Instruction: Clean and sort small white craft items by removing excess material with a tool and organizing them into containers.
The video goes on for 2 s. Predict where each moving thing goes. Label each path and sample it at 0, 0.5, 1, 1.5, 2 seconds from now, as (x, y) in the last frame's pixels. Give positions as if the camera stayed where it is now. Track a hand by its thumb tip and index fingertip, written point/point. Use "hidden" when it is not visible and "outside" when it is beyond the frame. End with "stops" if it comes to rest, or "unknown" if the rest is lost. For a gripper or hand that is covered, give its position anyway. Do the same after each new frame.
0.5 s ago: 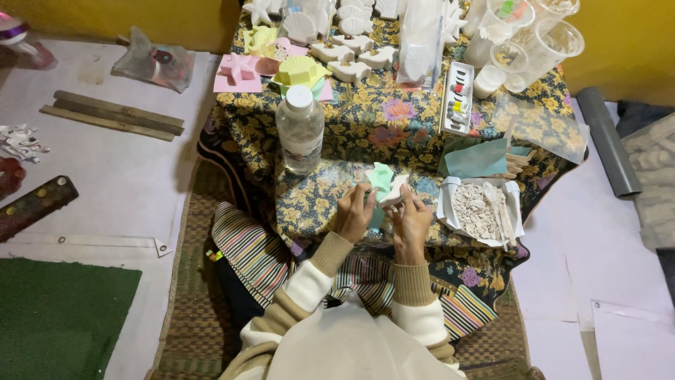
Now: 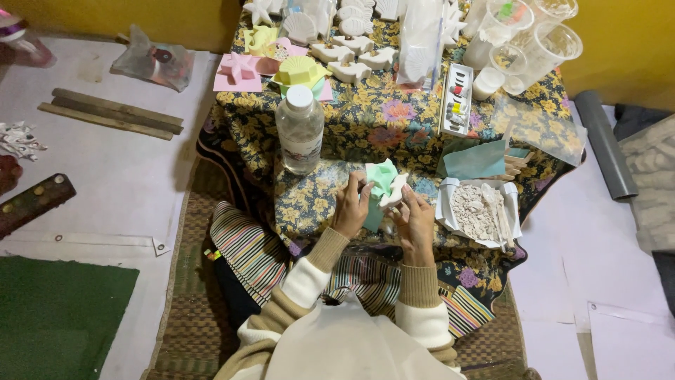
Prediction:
left hand: (371, 183)/(366, 185) (366, 181)/(363, 183) (358, 184)/(357, 186) (355, 184)/(353, 187) (352, 184)/(352, 191)

